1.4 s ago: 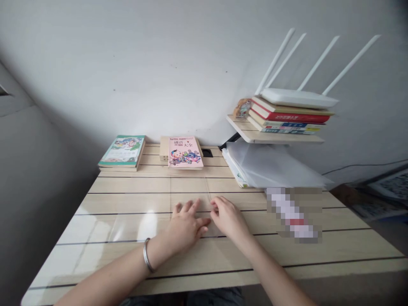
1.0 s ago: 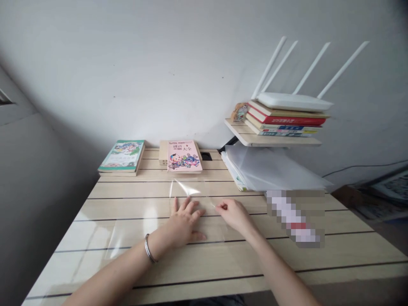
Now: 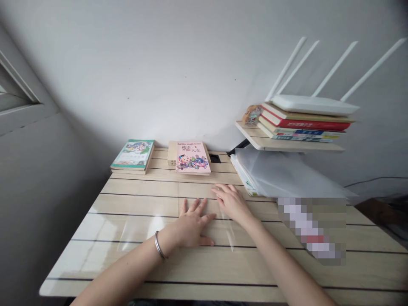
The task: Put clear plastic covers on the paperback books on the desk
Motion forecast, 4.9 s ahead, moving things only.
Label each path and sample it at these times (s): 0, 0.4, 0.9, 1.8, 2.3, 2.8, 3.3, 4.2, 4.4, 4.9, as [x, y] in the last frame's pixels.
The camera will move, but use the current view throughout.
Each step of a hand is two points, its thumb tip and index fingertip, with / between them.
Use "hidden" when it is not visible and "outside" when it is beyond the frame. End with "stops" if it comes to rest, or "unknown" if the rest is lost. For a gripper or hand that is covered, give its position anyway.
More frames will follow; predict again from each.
pink paperback book: [193, 158] [193, 158] [191, 158] [210, 209] [216, 234] [209, 236] [199, 231] [196, 225] [197, 227] [193, 220]
clear plastic book cover: [175, 212] [176, 213] [177, 214] [179, 219] [191, 230] [194, 237] [193, 229] [194, 223] [194, 223] [187, 210]
left hand: [214, 247]/[214, 215] [219, 249]/[214, 217] [222, 250]/[216, 217] [199, 280]/[199, 244] [169, 244]/[188, 223] [168, 225]/[177, 208] [158, 215]/[174, 204] [178, 250]/[186, 249] [173, 229]/[178, 229] [152, 184]/[150, 188]
right hand: [220, 197]/[212, 190] [218, 196]/[212, 189] [196, 161]/[201, 163] [228, 218]/[228, 217] [219, 257]/[221, 252] [206, 269]/[205, 247] [191, 271]/[189, 262] [206, 266]/[203, 270] [227, 226]/[233, 210] [211, 176]/[209, 180]

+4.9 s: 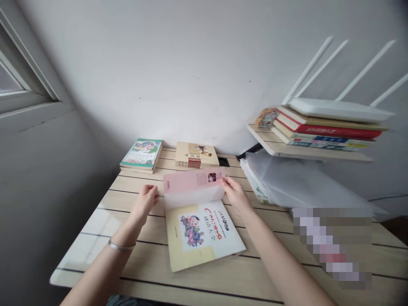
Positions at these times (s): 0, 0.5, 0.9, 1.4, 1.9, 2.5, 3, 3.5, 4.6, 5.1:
pink paperback book: [201, 223] [203, 229] [203, 231] [203, 229] [202, 230] stops
clear plastic book cover: [194, 212] [190, 204] [190, 202] [190, 190] [192, 191] [192, 191] [191, 191] [190, 193] [194, 203] [194, 201]
left hand: [160, 184]/[158, 187] [173, 189]/[160, 178] [172, 184]/[167, 178] [174, 185]/[173, 180] [171, 183]/[170, 180] [171, 184]/[170, 181] [172, 185]/[171, 184] [167, 182]/[154, 170] [202, 186]/[203, 184] [203, 180]/[200, 182]
right hand: [221, 179]/[218, 183] [215, 187]/[215, 195] [214, 188]/[213, 196] [213, 189]/[213, 194] [212, 190]/[217, 198] [213, 189]/[217, 197] [213, 189]/[220, 197] [214, 189]/[219, 197] [211, 197]/[222, 203] [213, 189]/[219, 198]

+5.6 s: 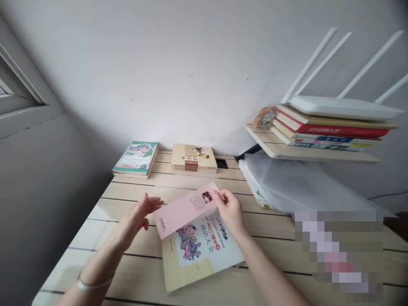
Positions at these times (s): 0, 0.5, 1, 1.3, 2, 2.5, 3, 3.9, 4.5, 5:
pink paperback book: [198, 238] [200, 234] [201, 232] [201, 233] [200, 230] [200, 229] [200, 229] [199, 229] [197, 226] [198, 225]
clear plastic book cover: [190, 208] [198, 206] [198, 205] [197, 206] [197, 203] stops
left hand: [151, 193]/[159, 199] [175, 194]/[168, 188] [169, 192]/[168, 191] [169, 191]/[168, 193] [173, 194]/[168, 193] [178, 200]/[171, 188] [177, 198]/[171, 190] [176, 198]/[171, 190] [176, 198]/[171, 188] [173, 199]/[170, 191]
right hand: [214, 192]/[219, 202] [224, 190]/[228, 201] [225, 191]/[228, 201] [225, 190]/[228, 200] [224, 194]/[225, 196] [220, 195]/[218, 196] [219, 195]/[217, 197] [219, 194]/[220, 189] [219, 192]/[216, 194] [217, 197]/[214, 197]

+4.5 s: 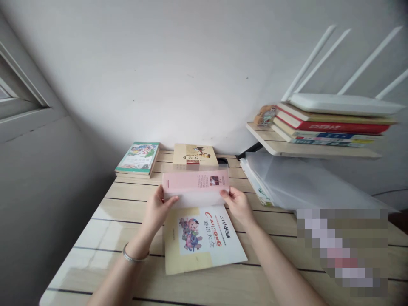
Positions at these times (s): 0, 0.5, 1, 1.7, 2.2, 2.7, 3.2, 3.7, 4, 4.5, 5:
pink paperback book: [200, 224] [201, 223] [199, 221] [193, 214] [193, 213] [193, 215] [193, 214] [194, 214] [194, 214] [194, 214] [198, 226]
clear plastic book cover: [197, 201] [198, 201] [196, 200] [191, 196] [192, 196] [192, 198] [192, 198] [193, 198] [193, 199] [194, 201] [196, 224]
left hand: [178, 197]/[173, 187] [175, 198]/[172, 190] [176, 204]/[172, 191] [172, 192]/[167, 188] [172, 192]/[167, 188] [173, 194]/[169, 187] [171, 190]/[169, 190] [169, 191]/[167, 190] [168, 190]/[165, 194] [170, 191]/[168, 193] [157, 201]/[167, 203]
right hand: [221, 190]/[218, 192] [219, 195]/[216, 195] [217, 198]/[217, 195] [217, 196]/[219, 192] [219, 191]/[222, 198] [218, 194]/[220, 194] [222, 189]/[227, 200] [217, 194]/[220, 197] [217, 194]/[219, 197] [220, 191]/[221, 198] [225, 212]/[219, 217]

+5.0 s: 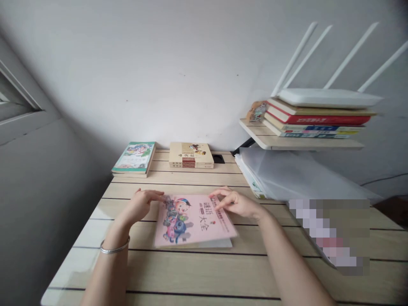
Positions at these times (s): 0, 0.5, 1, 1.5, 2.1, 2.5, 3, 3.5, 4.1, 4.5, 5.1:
pink paperback book: [194, 221] [195, 221] [192, 220] [192, 220] [192, 220] [197, 207] [198, 204] [186, 190] [193, 184] [194, 181] [188, 188]
clear plastic book cover: [193, 219] [194, 220] [191, 219] [190, 219] [190, 220] [196, 207] [198, 204] [186, 190] [193, 184] [194, 181] [188, 188]
left hand: [153, 200]/[164, 201] [202, 240]/[198, 206] [203, 250]/[203, 222] [190, 246]/[198, 233] [192, 247]/[205, 235] [198, 208]/[198, 193] [188, 192]/[185, 188] [172, 189]/[166, 186] [177, 191]/[177, 188] stops
right hand: [219, 206]/[214, 211] [202, 215]/[193, 200] [201, 209]/[196, 194] [208, 193]/[203, 192] [209, 193]/[207, 195] [214, 195]/[214, 185] [240, 170]/[229, 174] [208, 186]/[206, 187] [213, 186]/[210, 187] [212, 184]/[212, 186] [208, 188]/[217, 179]

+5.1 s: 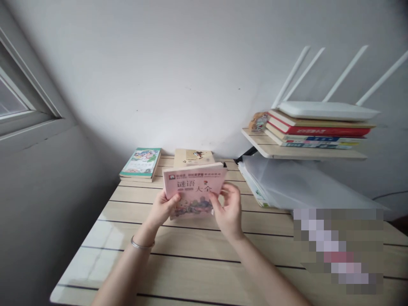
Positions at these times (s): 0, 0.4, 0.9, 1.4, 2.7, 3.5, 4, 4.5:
pink paperback book: [193, 192] [191, 202] [193, 215] [192, 222] [183, 219] [192, 226] [193, 232] [199, 239]
clear plastic book cover: [193, 192] [192, 202] [195, 215] [194, 222] [187, 218] [192, 227] [195, 228] [197, 228]
left hand: [181, 193]/[182, 191] [179, 188]/[182, 191] [177, 195]/[176, 196] [172, 196]/[173, 199] [205, 214]/[204, 205] [151, 218]/[146, 204] [163, 248]/[162, 235] [198, 293]/[202, 292]
right hand: [212, 193]/[221, 185] [210, 195]/[212, 180] [208, 202]/[211, 201] [207, 199]/[209, 207] [205, 206]/[208, 210] [211, 205]/[213, 200] [212, 191]/[213, 185] [189, 187]/[185, 181]

